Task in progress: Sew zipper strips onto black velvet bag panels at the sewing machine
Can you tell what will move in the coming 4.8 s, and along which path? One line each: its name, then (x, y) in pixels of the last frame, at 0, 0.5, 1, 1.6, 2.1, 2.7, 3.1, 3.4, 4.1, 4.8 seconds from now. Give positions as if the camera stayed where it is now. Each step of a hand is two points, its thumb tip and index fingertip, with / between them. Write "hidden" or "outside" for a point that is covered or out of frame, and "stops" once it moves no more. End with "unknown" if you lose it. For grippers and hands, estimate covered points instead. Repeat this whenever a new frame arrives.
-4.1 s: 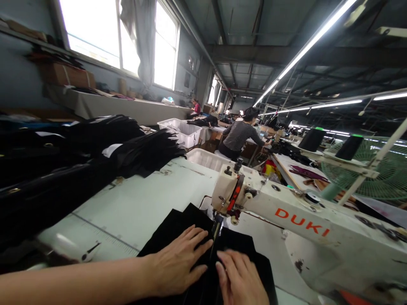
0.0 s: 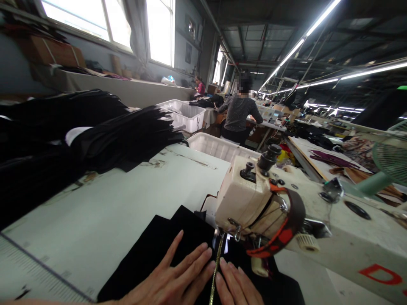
black velvet bag panel with gold zipper: (213, 280) (213, 279) (214, 284) (217, 274) (218, 265) outside outside outside outside outside
left hand: (190, 298)/(223, 273) (188, 293)/(221, 269) outside/(223, 270) (205, 302)/(228, 247) (207, 299)/(226, 248) outside outside outside outside outside

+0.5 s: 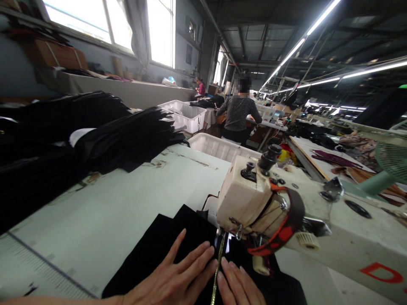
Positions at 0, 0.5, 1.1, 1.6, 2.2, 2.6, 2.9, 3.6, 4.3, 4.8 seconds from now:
black velvet bag panel with gold zipper: (215, 278) (216, 282) (219, 272) (220, 264) outside outside outside outside outside (221, 267)
left hand: (191, 291)/(223, 268) outside/(225, 269) (207, 300)/(229, 246) (208, 297)/(228, 247) outside outside outside outside outside outside

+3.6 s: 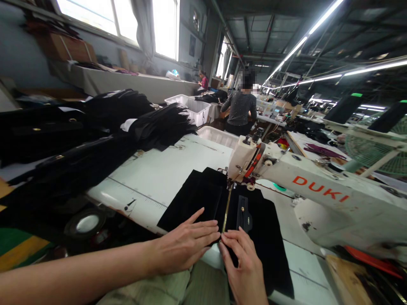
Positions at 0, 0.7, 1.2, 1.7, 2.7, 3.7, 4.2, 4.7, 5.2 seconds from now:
black velvet bag panel with gold zipper: (226, 212) (226, 209) (229, 192) (229, 186) (228, 181) (226, 179) stops
left hand: (208, 247)/(224, 239) (207, 265)/(226, 239) (210, 233)/(229, 221) (217, 215)/(229, 207) (220, 201)/(231, 193) (220, 199)/(231, 193) (223, 191)/(229, 191) stops

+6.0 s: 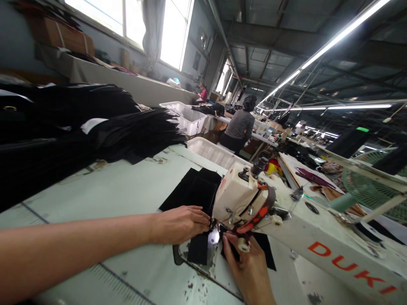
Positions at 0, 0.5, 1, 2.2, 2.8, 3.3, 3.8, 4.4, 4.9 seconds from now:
black velvet bag panel with gold zipper: (211, 211) (210, 214) (105, 266) outside outside outside hidden hidden hidden
left hand: (204, 233)/(213, 236) (203, 218)/(214, 208) outside/(124, 284) outside/(76, 278) outside unknown
right hand: (227, 239)/(223, 236) (235, 235)/(232, 236) outside/(211, 296) outside outside outside unknown

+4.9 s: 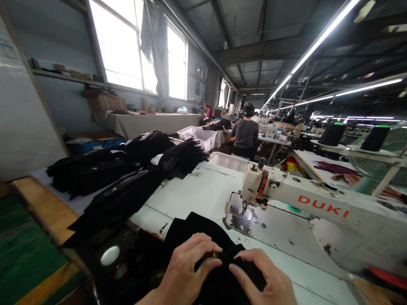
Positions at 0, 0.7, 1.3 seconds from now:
left hand: (223, 258)/(221, 253) (218, 256)/(216, 256) (214, 253)/(212, 255)

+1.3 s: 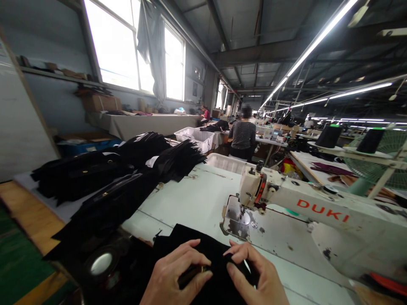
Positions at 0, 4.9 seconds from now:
left hand: (211, 266)/(208, 268) (206, 253)/(196, 216)

